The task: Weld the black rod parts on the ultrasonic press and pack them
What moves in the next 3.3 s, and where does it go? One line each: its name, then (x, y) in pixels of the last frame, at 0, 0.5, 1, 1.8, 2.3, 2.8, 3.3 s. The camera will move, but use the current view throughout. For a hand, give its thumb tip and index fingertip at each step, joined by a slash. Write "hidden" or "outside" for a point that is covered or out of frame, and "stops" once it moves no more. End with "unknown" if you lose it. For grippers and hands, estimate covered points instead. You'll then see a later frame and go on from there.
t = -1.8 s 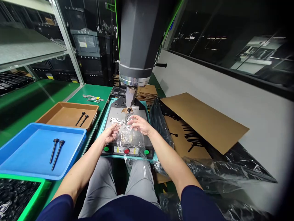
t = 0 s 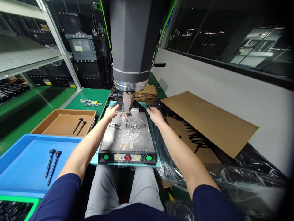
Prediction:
clear plastic film: (131, 133) (131, 133) (131, 133) (131, 133) (131, 133) (131, 133) (133, 139)
left hand: (119, 106)/(118, 109) (105, 151)/(99, 143) (106, 155)/(101, 145) (115, 133)/(114, 129) (118, 143)/(117, 139) (125, 143)/(122, 137) (125, 147)/(127, 143)
right hand: (147, 109)/(149, 108) (152, 155)/(155, 148) (151, 156)/(155, 148) (139, 150)/(143, 139) (139, 151)/(142, 143) (139, 151)/(142, 144) (137, 132)/(136, 129)

